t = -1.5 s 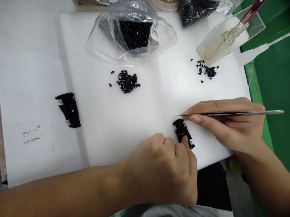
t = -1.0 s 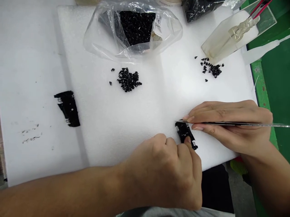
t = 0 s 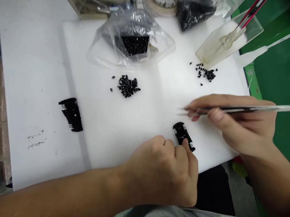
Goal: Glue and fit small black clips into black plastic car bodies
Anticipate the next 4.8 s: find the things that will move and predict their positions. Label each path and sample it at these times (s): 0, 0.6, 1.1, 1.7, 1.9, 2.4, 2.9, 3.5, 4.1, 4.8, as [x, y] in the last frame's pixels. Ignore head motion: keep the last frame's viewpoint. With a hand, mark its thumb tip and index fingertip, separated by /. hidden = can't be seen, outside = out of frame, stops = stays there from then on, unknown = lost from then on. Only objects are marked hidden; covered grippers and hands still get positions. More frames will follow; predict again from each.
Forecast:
metal tweezers: [236, 110] [194, 74] [194, 74] [194, 74] [194, 74] [194, 74] [194, 74] [267, 66] [256, 73] [245, 81]
glue needle with black knob: [242, 20] [246, 13] [227, 70] [210, 122] [210, 121] outside [245, 14] stops
left hand: [182, 153]/[184, 148] [175, 149]/[186, 141] [179, 149]/[185, 144] [184, 151]/[183, 148] [184, 150]/[183, 147] [176, 149]/[186, 141] [178, 151]/[186, 141] [177, 151]/[187, 142] [179, 151]/[187, 141] [176, 151]/[187, 142]
right hand: [200, 110]/[192, 105] [252, 1]/[255, 13] unknown

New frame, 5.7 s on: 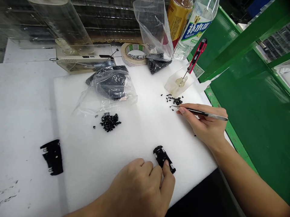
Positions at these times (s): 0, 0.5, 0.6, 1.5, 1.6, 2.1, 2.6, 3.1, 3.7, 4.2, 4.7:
metal tweezers: [199, 113] [200, 105] [199, 107] [203, 104] [201, 105] [237, 143] [235, 144] [236, 146] [237, 146] [224, 126] [220, 124]
left hand: [163, 179]/[169, 168] [162, 179]/[169, 167] [163, 178]/[169, 167] [162, 179]/[168, 168] [162, 179]/[168, 167] [162, 173]/[169, 167] stops
right hand: [182, 111]/[180, 106] [183, 108]/[181, 103] [181, 111]/[181, 103] [185, 104]/[184, 102] [183, 104]/[182, 101] [213, 142]/[212, 136] [211, 143]/[212, 137] [212, 142]/[213, 137] [212, 144]/[214, 138] [215, 137]/[206, 131] [212, 136]/[204, 131]

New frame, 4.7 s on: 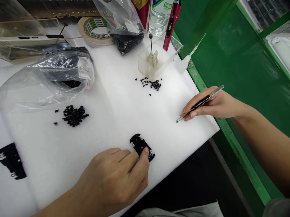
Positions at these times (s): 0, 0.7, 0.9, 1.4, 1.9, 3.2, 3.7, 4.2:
metal tweezers: [201, 103] [202, 105] [204, 105] [194, 145] [177, 158] [155, 104] stops
glue needle with black knob: [151, 45] [151, 45] [151, 45] [151, 45] [151, 45] [151, 45] [150, 51] hidden
small black clip: [177, 121] [178, 123] [179, 122] [142, 137] hidden hidden hidden hidden
left hand: [143, 160]/[149, 154] [144, 160]/[149, 154] [144, 161]/[150, 154] [151, 163]/[150, 153] [147, 167]/[145, 170] [139, 162]/[148, 157] [140, 164]/[149, 154] [141, 161]/[148, 157]
right hand: [191, 116]/[184, 113] [193, 118]/[187, 114] [193, 117]/[187, 113] [163, 142]/[159, 135] [153, 156]/[136, 146] unknown

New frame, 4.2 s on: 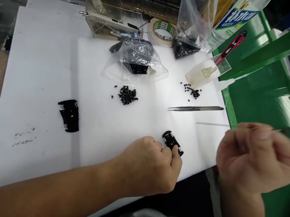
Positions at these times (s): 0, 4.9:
black plastic car body: [173, 143] outside

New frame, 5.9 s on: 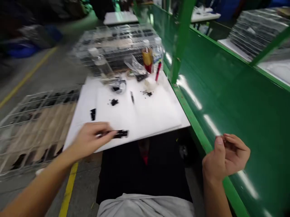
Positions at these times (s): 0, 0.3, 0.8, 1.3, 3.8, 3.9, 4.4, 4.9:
black plastic car body: [116, 134] [147, 124] [155, 128] [146, 123] [147, 120] stops
white glue squeeze bottle: hidden hidden hidden [161, 104] hidden [159, 101] [167, 86] [168, 89]
left hand: [126, 127]/[118, 135] [149, 122]/[146, 118] [151, 128]/[155, 125] [141, 126]/[142, 131] [144, 126]/[147, 120] [144, 126]/[147, 119] [146, 130]/[148, 121] [147, 131]/[144, 132]
right hand: [216, 137]/[223, 138] [163, 117]/[168, 115] unknown

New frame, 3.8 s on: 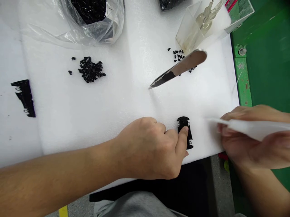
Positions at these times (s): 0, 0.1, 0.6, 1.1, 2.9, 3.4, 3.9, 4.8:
metal tweezers: [179, 68] [179, 68] [179, 68] [177, 84] [114, 71] [110, 71] [232, 111] [72, 25]
black plastic car body: [185, 132] [185, 132] [184, 133] [184, 132] hidden hidden [182, 138] hidden
white glue squeeze bottle: hidden [286, 113] [243, 48] [234, 58] stops
left hand: [180, 145]/[185, 131] [181, 145]/[186, 130] [182, 152]/[185, 130] [185, 156]/[172, 148] unknown

